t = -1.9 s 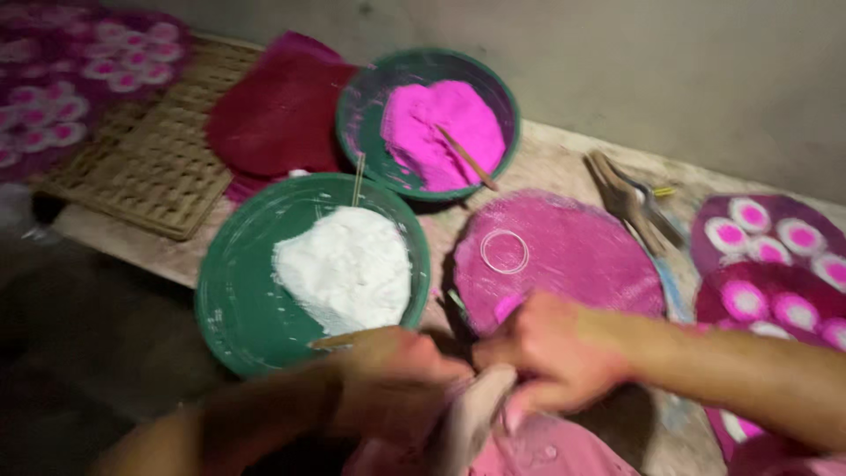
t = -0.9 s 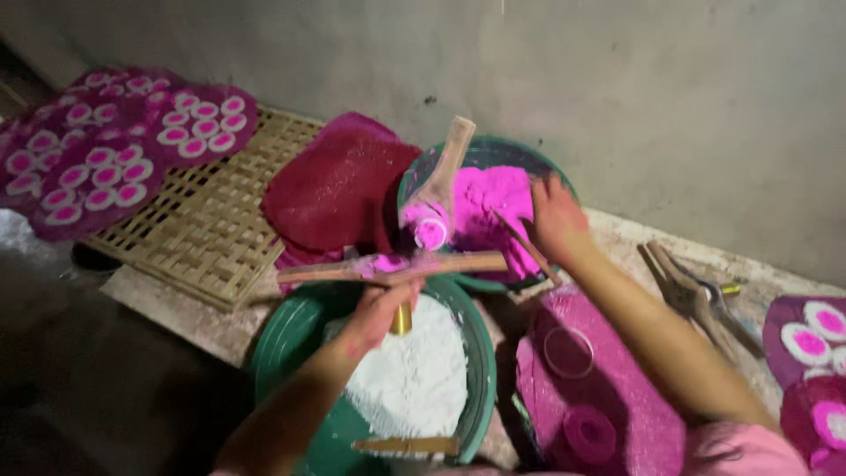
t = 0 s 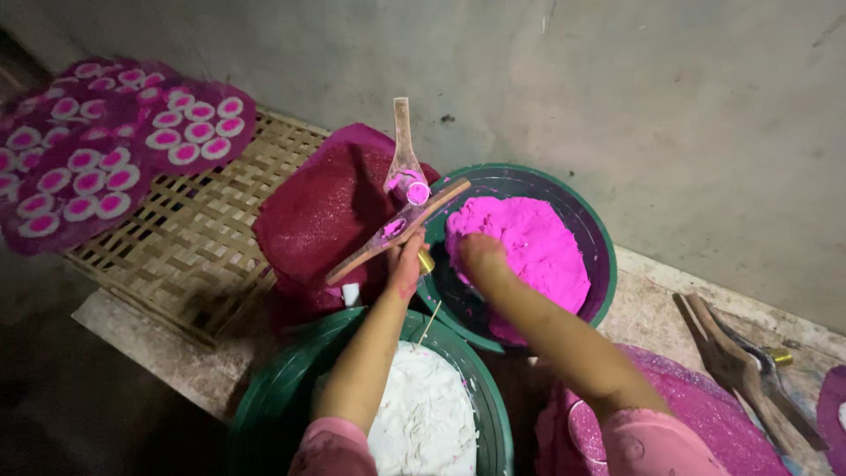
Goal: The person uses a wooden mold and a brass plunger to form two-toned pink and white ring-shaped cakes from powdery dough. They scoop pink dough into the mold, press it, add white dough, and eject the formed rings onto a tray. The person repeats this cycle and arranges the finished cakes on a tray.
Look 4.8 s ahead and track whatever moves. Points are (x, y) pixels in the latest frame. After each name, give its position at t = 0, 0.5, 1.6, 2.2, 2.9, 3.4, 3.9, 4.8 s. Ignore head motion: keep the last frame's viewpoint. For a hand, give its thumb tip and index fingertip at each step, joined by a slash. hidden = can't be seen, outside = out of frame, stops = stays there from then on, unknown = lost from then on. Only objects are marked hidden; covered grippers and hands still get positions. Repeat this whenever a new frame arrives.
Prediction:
wooden mold with brass cylinder: (399, 234) (388, 232) (395, 236) (399, 235) (504, 293) (468, 295) (464, 303) (472, 244)
wooden press handle with white plunger: (406, 175) (380, 171) (394, 177) (409, 179) (556, 255) (533, 243) (521, 258) (530, 192)
wooden spatula stained pink: hidden hidden (519, 319) (538, 317) (562, 300) (563, 311) (558, 312) (550, 240)
left hand: (424, 220)/(427, 211) (404, 215)/(412, 219) (413, 227)/(414, 219) (423, 224)/(427, 217) (520, 313)/(524, 266) (503, 310)/(501, 287) (505, 321)/(498, 268) (514, 246)/(503, 192)
right hand: (457, 252)/(462, 248) (484, 270)/(472, 254) (527, 334)/(527, 320) (562, 337)/(546, 321) (594, 325)/(581, 317) (652, 341)/(609, 306) (621, 338)/(593, 309) (609, 262)/(585, 244)

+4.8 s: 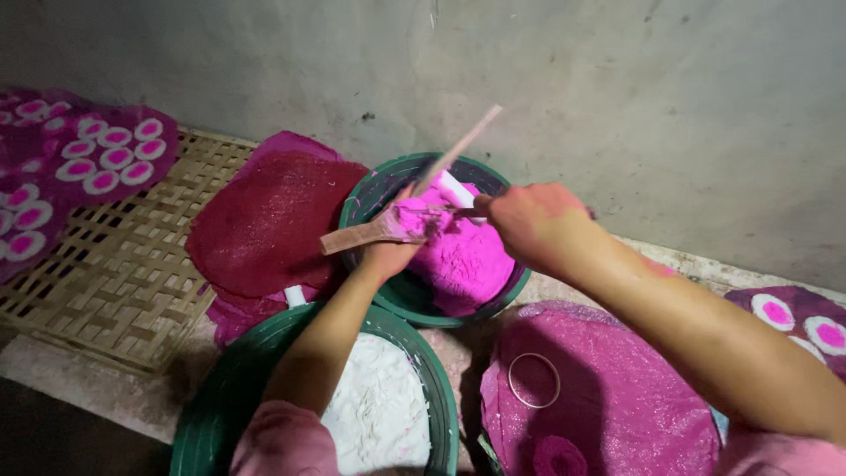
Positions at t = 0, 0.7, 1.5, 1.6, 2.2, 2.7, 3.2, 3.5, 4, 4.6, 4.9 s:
wooden mold with brass cylinder: (394, 227) (384, 228) (401, 210) (395, 207) (375, 196) (514, 376) outside outside (744, 471) outside outside
wooden press handle with white plunger: (439, 172) (430, 167) (434, 152) (427, 152) (394, 141) (599, 303) outside outside outside outside outside
wooden spatula stained pink: (456, 212) (463, 191) (434, 170) (428, 202) (464, 270) (457, 265) stops
thin white ring: (534, 381) (534, 381) (534, 381) (534, 381) (534, 381) (534, 381) (534, 381) (534, 381) (534, 381) outside outside
round tray lined with pink mesh: (599, 403) (599, 403) (599, 403) (599, 403) (599, 403) (599, 403) (599, 403) (599, 403) (581, 412) (594, 438) (593, 435)
left hand: (432, 224)/(415, 175) (404, 215)/(391, 171) (427, 204)/(401, 167) (426, 204)/(403, 168) (402, 192)/(366, 149) (514, 402)/(540, 382) outside outside (487, 399)/(479, 367) outside/(527, 424) outside/(474, 446)
right hand: (504, 222)/(486, 211) (501, 202)/(483, 197) (469, 214)/(453, 186) (458, 240)/(444, 211) (475, 280)/(464, 259) (650, 311)/(567, 255) outside outside outside outside outside

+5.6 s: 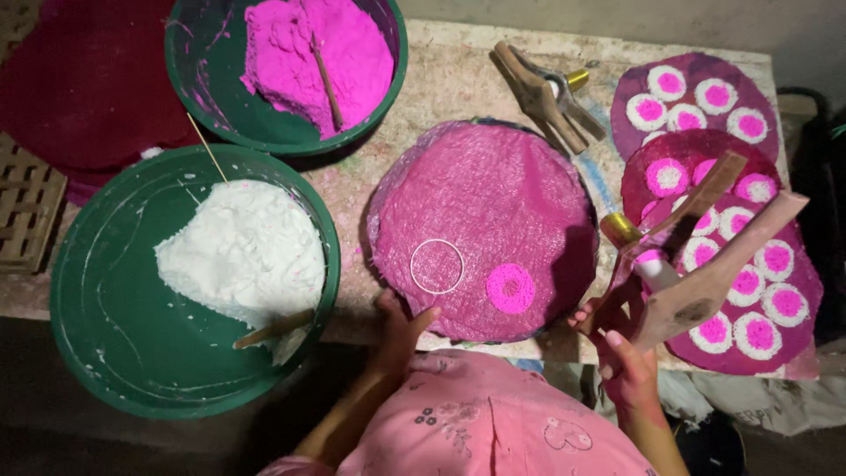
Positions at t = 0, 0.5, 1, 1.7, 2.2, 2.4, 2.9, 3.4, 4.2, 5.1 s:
wooden mold with brass cylinder: (645, 246) (647, 246) (644, 248) (640, 250) (642, 255) (629, 248) (469, 299) (469, 265) (442, 260) (452, 262)
wooden press handle with white plunger: (690, 294) (693, 301) (690, 304) (684, 301) (685, 304) (672, 300) (533, 275) (512, 229) (462, 237) (477, 243)
thin white ring: (436, 266) (436, 266) (436, 266) (439, 267) (449, 262) stops
left hand: (432, 311)/(408, 281) (399, 262)/(404, 248) (413, 281)/(355, 246) (445, 256)/(430, 222) (451, 292)/(443, 224) (457, 292)/(447, 224) (388, 215)/(442, 171) (384, 200)/(400, 173) (357, 185)/(368, 187) (377, 187)/(393, 187)
right hand: (612, 336)/(610, 297) (610, 339)/(604, 298) (606, 343)/(602, 300) (604, 346)/(606, 300) (607, 347)/(602, 304) (598, 348)/(599, 303) (573, 305)/(526, 325) (559, 253)/(543, 300) (493, 257)/(503, 284) (513, 265)/(518, 287)

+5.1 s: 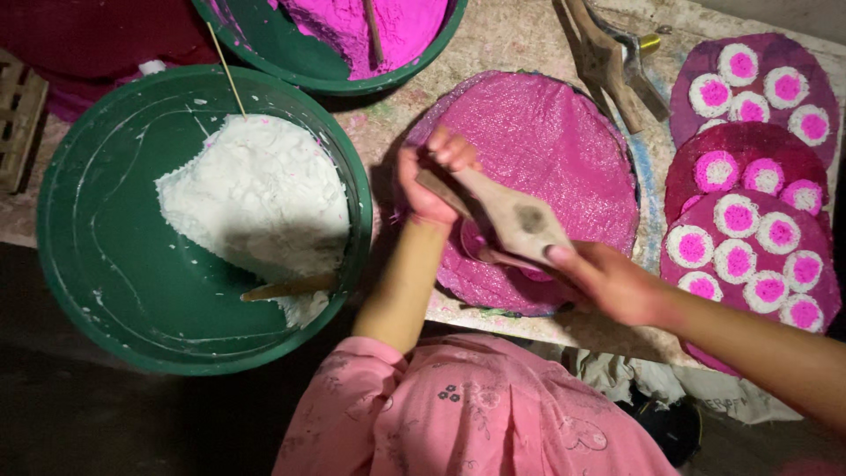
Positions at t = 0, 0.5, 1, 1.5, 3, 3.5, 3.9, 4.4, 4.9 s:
wooden mold with brass cylinder: (492, 238) (661, 241) (691, 258) (677, 258) (495, 207) (496, 230) (614, 192) (684, 215) (674, 221)
wooden press handle with white plunger: (522, 221) (737, 267) (750, 298) (739, 295) (521, 191) (519, 208) (660, 181) (740, 224) (725, 231)
thin white ring: (481, 239) (490, 235) (473, 163) (474, 210) (478, 234) (478, 234) (493, 239) (546, 229) (546, 229)
round tray lined with pink mesh: (518, 193) (518, 193) (522, 197) (534, 202) stops
left hand: (419, 143)/(439, 147) (489, 270)/(495, 187) (436, 174)/(399, 119) (463, 243)/(468, 229) (403, 121)/(420, 138) (406, 142)/(421, 154) (487, 252)/(471, 173) (462, 169)/(428, 107) (454, 244)/(468, 211)
right hand: (560, 250)/(553, 271) (748, 336)/(664, 295) (753, 367)/(665, 324) (748, 363)/(652, 299) (546, 219)/(553, 219) (550, 226)/(554, 247) (703, 229)/(644, 248) (755, 280)/(670, 261) (741, 283)/(655, 279)

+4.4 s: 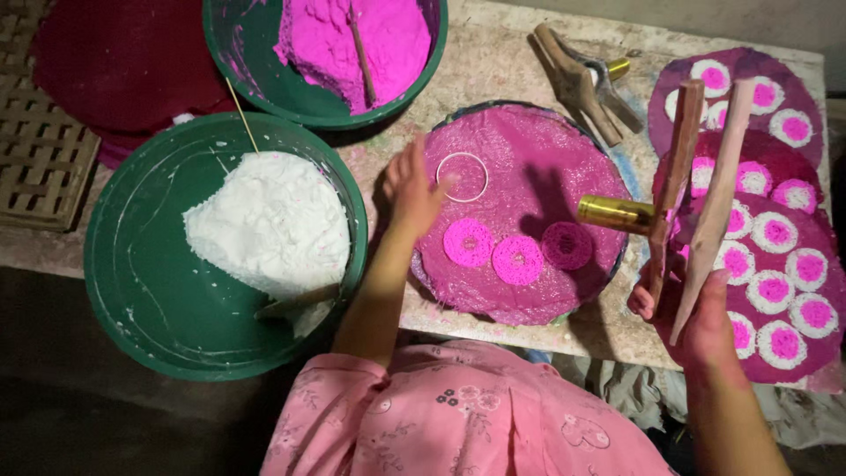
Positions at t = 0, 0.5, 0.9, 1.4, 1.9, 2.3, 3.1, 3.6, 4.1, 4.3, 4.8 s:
wooden mold with brass cylinder: (658, 214) (649, 221) (636, 227) (636, 234) (613, 235) (517, 240) (499, 228) (481, 234) (591, 188) (611, 208) (677, 234)
wooden press handle with white plunger: (710, 218) (697, 226) (683, 232) (684, 239) (657, 241) (548, 225) (511, 206) (490, 215) (620, 179) (646, 202) (710, 230)
thin white ring: (461, 177) (461, 177) (461, 177) (461, 177) (478, 228) (477, 237) (477, 237) (477, 237) (477, 237) (480, 234) (478, 224)
left hand: (453, 190)/(417, 136) (449, 257)/(457, 225) (435, 254)/(423, 225) (454, 254)/(418, 219) (479, 265)/(481, 255) (465, 161)/(479, 144) (422, 155)/(428, 174) (411, 162)/(415, 178) (478, 234)/(461, 192) (469, 263)/(469, 228) (489, 250)/(452, 182)
right hand: (730, 269)/(652, 260) (717, 274)/(640, 279) (698, 277)/(626, 275) (698, 290)/(627, 282) (680, 287)/(613, 279) (590, 243)/(568, 279) (539, 214)/(552, 230) (524, 223)/(532, 235) (668, 207)/(641, 240) (684, 250)/(630, 262) (725, 289)/(659, 289)

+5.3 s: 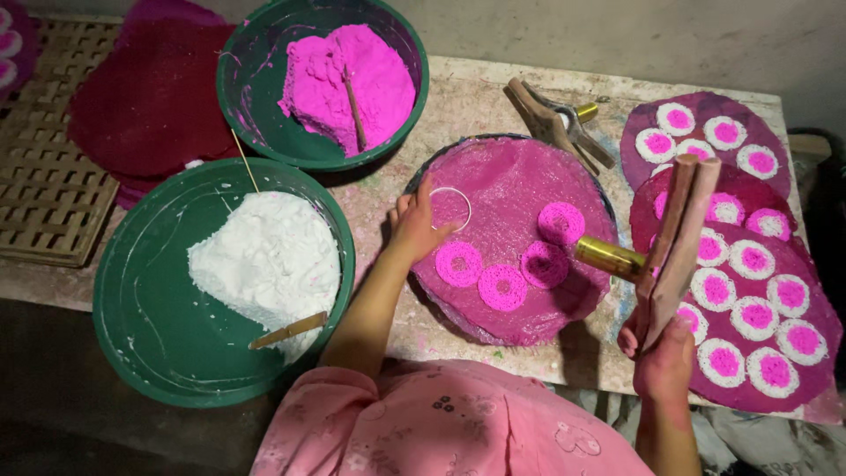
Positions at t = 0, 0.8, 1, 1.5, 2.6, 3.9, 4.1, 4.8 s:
wooden mold with brass cylinder: (650, 262) (365, 400) (334, 348) (280, 166) (275, 146) (294, 169) stops
wooden press handle with white plunger: (679, 258) (414, 394) (373, 366) (325, 109) (301, 62) (347, 88) (348, 85) (332, 90)
left hand: (458, 229)/(429, 171) (364, 386)/(370, 354) (300, 354)/(313, 321) (288, 186)/(311, 190) (302, 157)/(307, 149) (323, 191)/(336, 178) (327, 191)/(338, 180) (317, 187)/(326, 174)
right hand: (689, 314)/(633, 313) (417, 415)/(434, 377) (411, 372)/(435, 351) (341, 64)/(307, 37) (344, 87)/(321, 71) (356, 150)/(343, 122) (354, 144)/(346, 120) (367, 140)/(376, 125)

